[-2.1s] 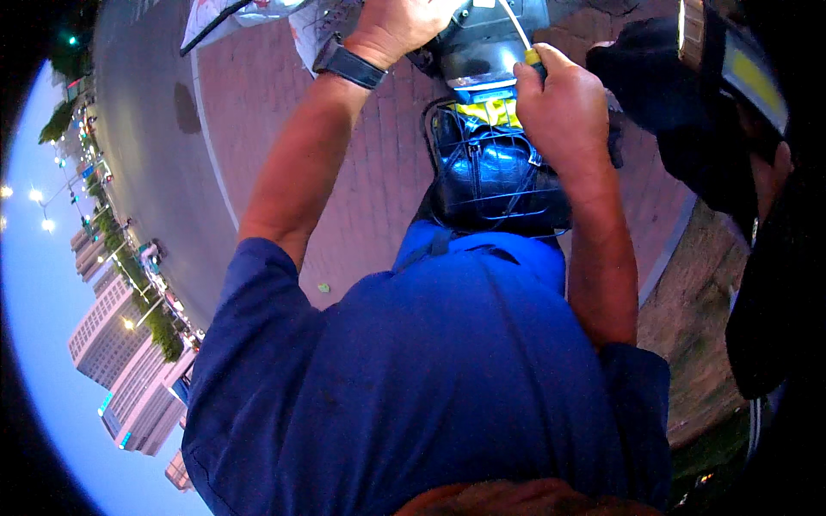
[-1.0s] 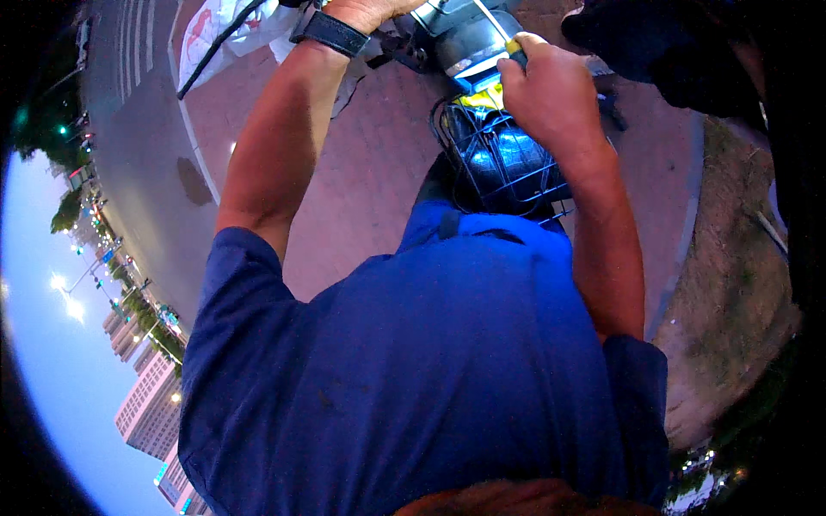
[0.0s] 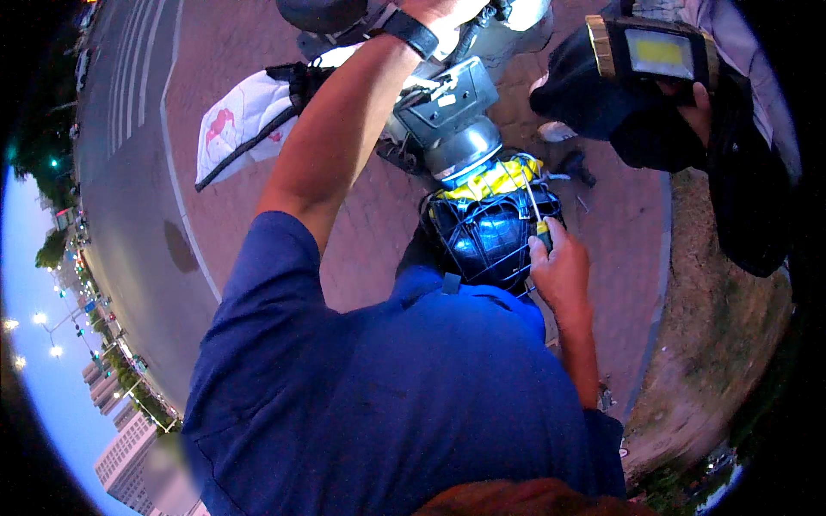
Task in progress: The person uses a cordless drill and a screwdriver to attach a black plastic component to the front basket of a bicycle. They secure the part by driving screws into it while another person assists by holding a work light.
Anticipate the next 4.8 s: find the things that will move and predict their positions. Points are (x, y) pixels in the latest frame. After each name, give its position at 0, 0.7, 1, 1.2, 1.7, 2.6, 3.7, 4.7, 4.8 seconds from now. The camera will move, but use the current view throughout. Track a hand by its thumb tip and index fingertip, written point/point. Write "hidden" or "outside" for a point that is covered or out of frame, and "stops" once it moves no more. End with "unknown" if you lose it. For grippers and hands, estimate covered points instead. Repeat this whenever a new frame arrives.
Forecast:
screwdriver with green and yellow handle: (541, 226) (539, 229) (539, 218) (525, 213) (502, 209) (504, 207) (482, 161) (479, 148) (480, 147)
left hand: outside outside (466, 12)/(461, 17) (432, 117)/(439, 122) (439, 137)/(459, 138) (446, 136)/(461, 137) (427, 100)/(443, 100) (430, 95)/(448, 94) (431, 94)/(448, 94)
right hand: (534, 240)/(547, 220) (532, 243)/(546, 222) (534, 247)/(543, 214) (524, 250)/(530, 213) (506, 237)/(508, 206) (509, 235)/(510, 206) (483, 183)/(485, 162) (484, 171)/(486, 142) (487, 169)/(488, 141)

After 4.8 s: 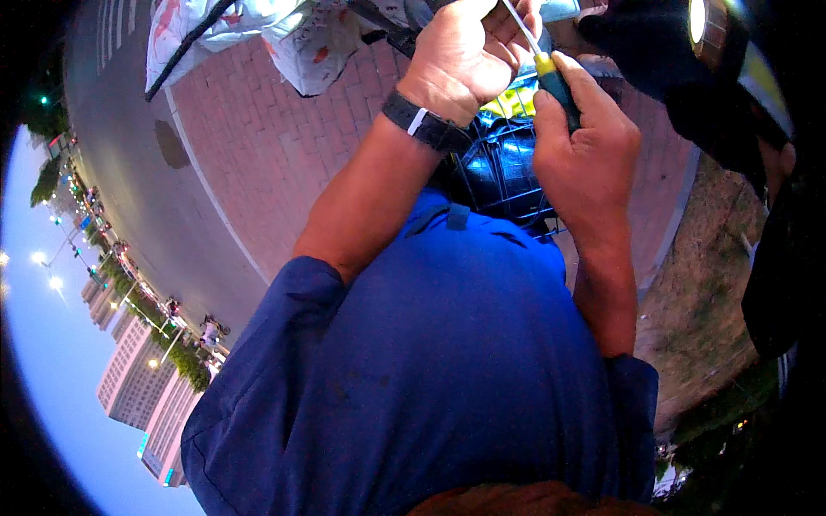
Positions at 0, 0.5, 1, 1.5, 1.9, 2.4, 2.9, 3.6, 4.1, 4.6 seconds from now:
screwdriver with green and yellow handle: (543, 62) (541, 73) (542, 73) (541, 77) stops
right hand: (548, 93)/(556, 58) (544, 102)/(554, 71) (542, 100)/(554, 67) (540, 103)/(550, 71) (539, 111)/(547, 82) (538, 108)/(535, 97) (546, 100)/(526, 111) (552, 92)/(528, 104) (536, 98)/(547, 81) (532, 105)/(549, 93)

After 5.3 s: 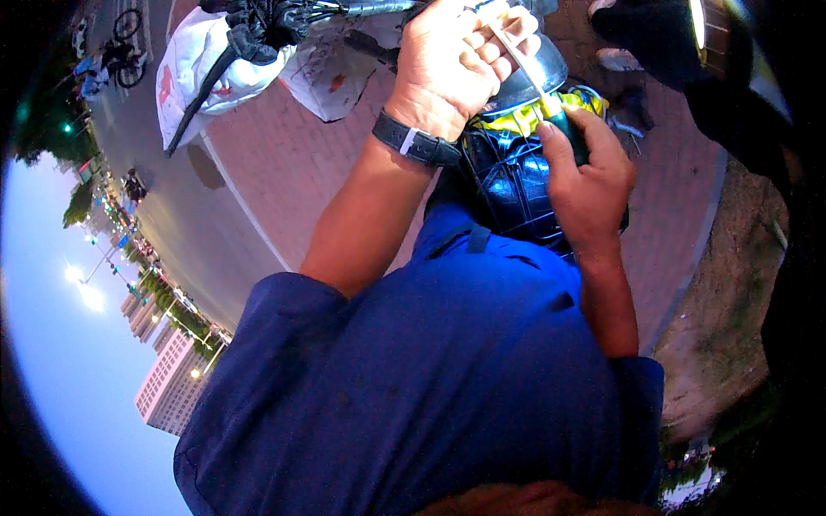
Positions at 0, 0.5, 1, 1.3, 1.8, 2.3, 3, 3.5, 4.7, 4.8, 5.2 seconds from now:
right hand: (549, 125)/(569, 106) (551, 126)/(548, 127) (571, 111)/(542, 119) (554, 127)/(563, 105) (552, 126)/(544, 121) (572, 114)/(545, 116) (550, 139)/(547, 119) (572, 125)/(549, 126) (565, 123)/(544, 128) (549, 135)/(552, 125) (555, 140)/(564, 116)

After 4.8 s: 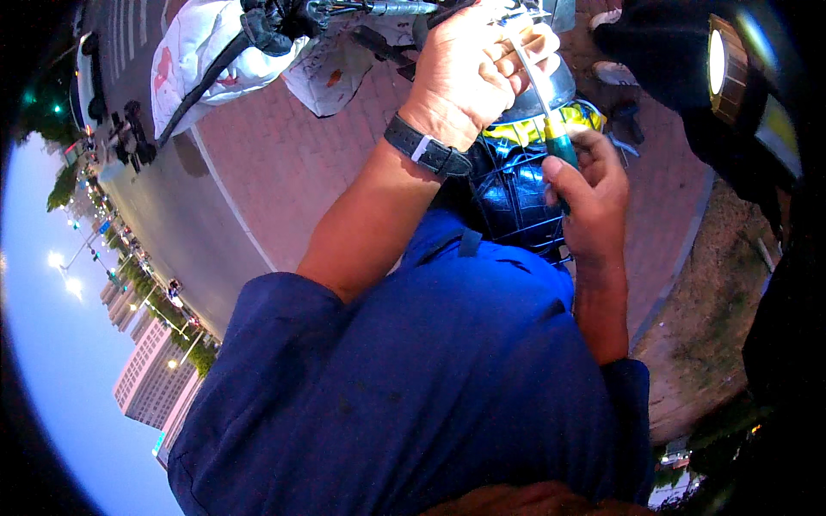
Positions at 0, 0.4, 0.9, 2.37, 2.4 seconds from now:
screwdriver with green and yellow handle: (552, 124) (561, 137) (565, 135) (550, 125) (551, 122)
left hand: (485, 2)/(515, 7) (486, 3)/(530, 18) (483, 3)/(528, 16) (483, 1)/(512, 11) (480, 1)/(509, 10)
right hand: (553, 153)/(555, 142) (557, 157)/(567, 134) (564, 156)/(576, 129) (567, 142)/(549, 138) (576, 138)/(552, 135)

